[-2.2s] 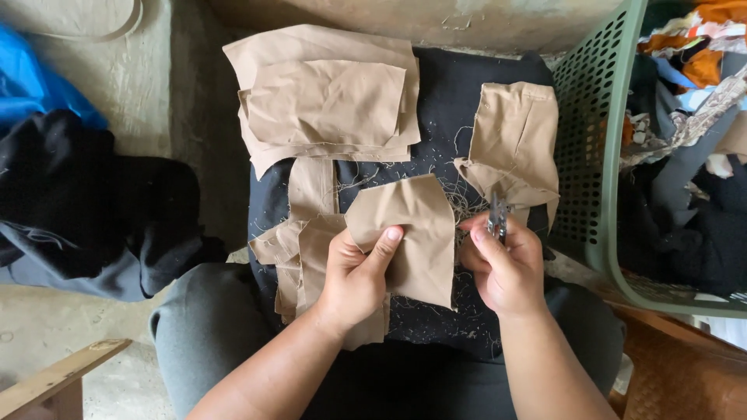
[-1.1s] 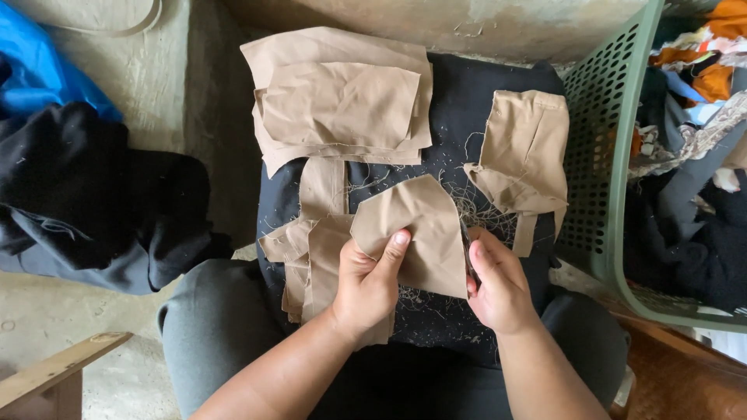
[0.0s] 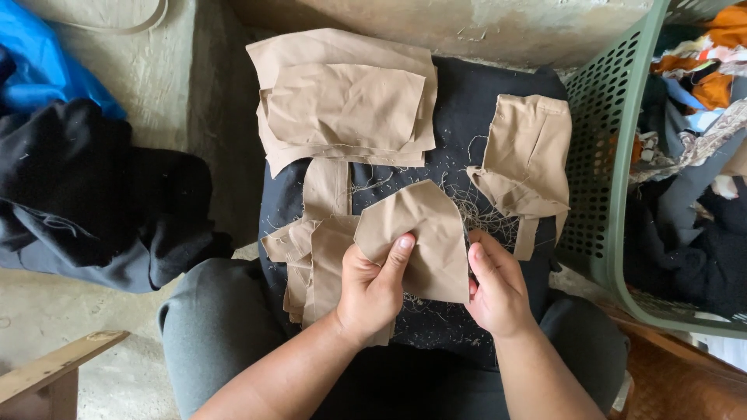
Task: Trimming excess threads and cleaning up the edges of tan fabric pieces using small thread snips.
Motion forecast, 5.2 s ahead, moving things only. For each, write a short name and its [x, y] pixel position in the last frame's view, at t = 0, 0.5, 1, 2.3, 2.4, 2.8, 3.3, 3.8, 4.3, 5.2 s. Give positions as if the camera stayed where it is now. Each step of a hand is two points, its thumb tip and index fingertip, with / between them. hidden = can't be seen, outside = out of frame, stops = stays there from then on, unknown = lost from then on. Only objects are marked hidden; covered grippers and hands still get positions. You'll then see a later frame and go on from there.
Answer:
tan fabric piece: [418, 237] [419, 237] [419, 240] [446, 253] [454, 269] [437, 294] [409, 292] [419, 289] [425, 230] [428, 245]
small black thread snips: [468, 253] [467, 253] [468, 253] [495, 228] [508, 228] [498, 218] [496, 222] [508, 224] [525, 217] [480, 236]
left hand: [412, 238]/[426, 238] [409, 239]/[424, 233] [409, 237]/[423, 229] [433, 258]/[447, 248] [440, 266]/[456, 254] [442, 266]/[449, 263] [428, 253]/[433, 255] [431, 268]/[431, 259] [377, 235]/[388, 229] [446, 265]/[433, 207]
right hand: [475, 247]/[452, 264] [476, 247]/[455, 266] [475, 245]/[456, 265] [502, 235]/[462, 208] [512, 230]/[468, 201] [480, 227]/[488, 188] [474, 236]/[459, 225] [474, 246]/[471, 235] [489, 224]/[493, 218] [448, 238]/[448, 243]

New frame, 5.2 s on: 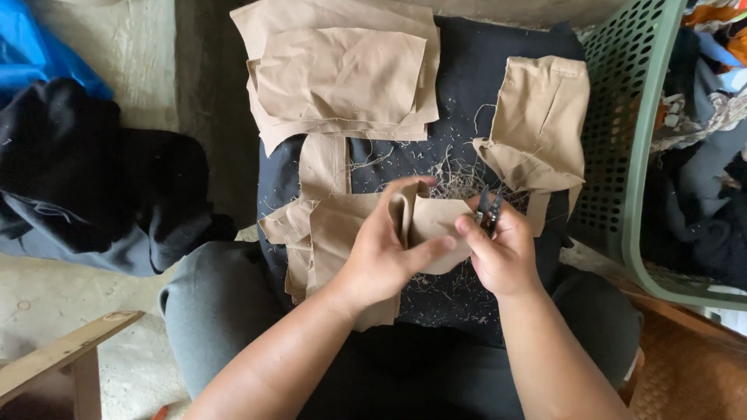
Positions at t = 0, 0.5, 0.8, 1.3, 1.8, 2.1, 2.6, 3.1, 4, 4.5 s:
tan fabric piece: [432, 224] [419, 209] [416, 200] [406, 198] [379, 179] [377, 178] [378, 182] [385, 181] [380, 182] [375, 181]
small black thread snips: [487, 213] [486, 217] [486, 216] [472, 218] [455, 219] [457, 221] [453, 235] [455, 235] [450, 224] [450, 223]
left hand: [450, 246]/[436, 184] [411, 192]/[422, 212] [428, 205]/[427, 212] [433, 214]/[417, 212] [409, 188]/[395, 182] [407, 203]/[370, 153] [416, 205]/[392, 175] [417, 215]/[396, 198] [415, 216]/[394, 196] [415, 207]/[395, 190]
right hand: [453, 217]/[453, 221] [446, 229]/[452, 227] [450, 228]/[455, 232] [457, 227]/[448, 232] [468, 231]/[433, 221] [471, 230]/[430, 233] [465, 239]/[436, 256] [463, 235]/[442, 256] stops

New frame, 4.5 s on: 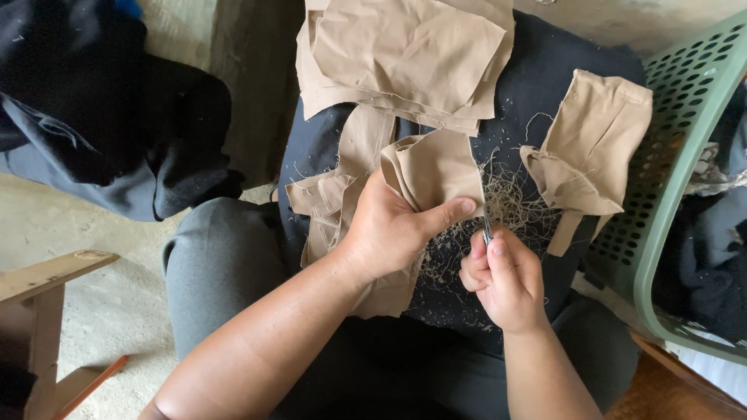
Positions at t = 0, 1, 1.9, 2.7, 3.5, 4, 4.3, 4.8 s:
tan fabric piece: [434, 170] [435, 171] [438, 177] [439, 178] [441, 183] [444, 188] stops

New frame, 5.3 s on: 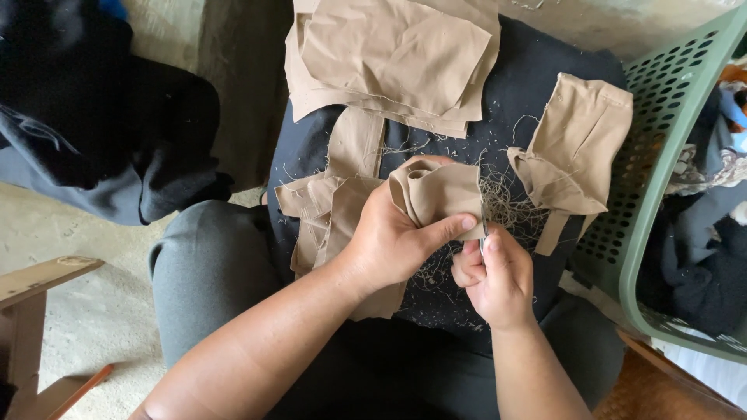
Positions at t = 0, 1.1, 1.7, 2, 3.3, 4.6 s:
tan fabric piece: [439, 196] [440, 197] [448, 206] [448, 206] [444, 210] [443, 211]
left hand: [472, 223]/[458, 183] [472, 224]/[458, 171] [479, 238]/[467, 188] [477, 236]/[467, 181] [459, 203]/[459, 209] [455, 205]/[450, 211]
right hand: [493, 236]/[465, 255] [497, 238]/[470, 259] [498, 237]/[474, 263] [496, 238]/[477, 266] [498, 236]/[466, 260] [493, 236]/[467, 266]

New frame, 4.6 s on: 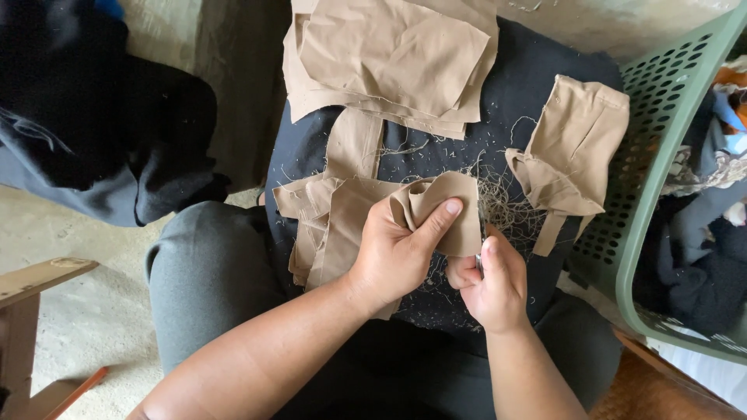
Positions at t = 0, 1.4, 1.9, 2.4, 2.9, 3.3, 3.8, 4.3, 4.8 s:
tan fabric piece: [441, 212] [449, 221] [449, 222] [449, 221] [449, 220] [453, 226] stops
small black thread snips: [481, 239] [487, 231] [488, 231] [486, 230] [486, 224] stops
left hand: [453, 206]/[449, 212] [460, 214]/[454, 222] [463, 211]/[457, 222] [464, 211]/[456, 222] [465, 208]/[456, 222] [472, 216]/[464, 232] stops
right hand: [492, 237]/[466, 266] [495, 236]/[469, 260] [494, 239]/[468, 262] [493, 236]/[470, 260] [499, 235]/[473, 258] [500, 233]/[475, 256] [498, 235]/[475, 257] [499, 235]/[478, 259] [498, 231]/[474, 253]

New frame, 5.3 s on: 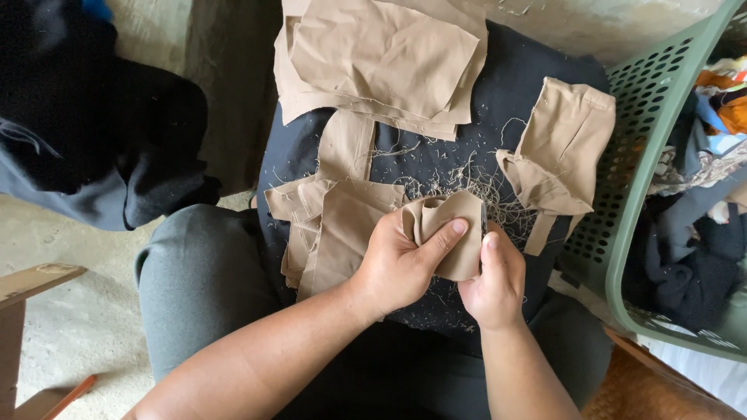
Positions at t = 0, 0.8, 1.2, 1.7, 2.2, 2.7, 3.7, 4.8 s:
tan fabric piece: [448, 232] [446, 230] [433, 215] [443, 227] [442, 223] [441, 222] [449, 237] [451, 236]
small black thread snips: [483, 226] [488, 223] [486, 222] [505, 224] [511, 218] [512, 218] [532, 211] [544, 223]
left hand: [467, 221]/[456, 234] [467, 215]/[458, 231] [446, 203]/[441, 218] [457, 220]/[448, 230] [457, 214]/[453, 226] [452, 214]/[448, 226] [454, 220]/[453, 226] [441, 223]/[443, 165]
right hand: [494, 228]/[457, 238] [497, 235]/[465, 243] [481, 245]/[467, 251] [475, 238]/[470, 231] [486, 239]/[475, 223] [485, 234]/[474, 223] [501, 232]/[498, 232] [479, 245]/[522, 240]

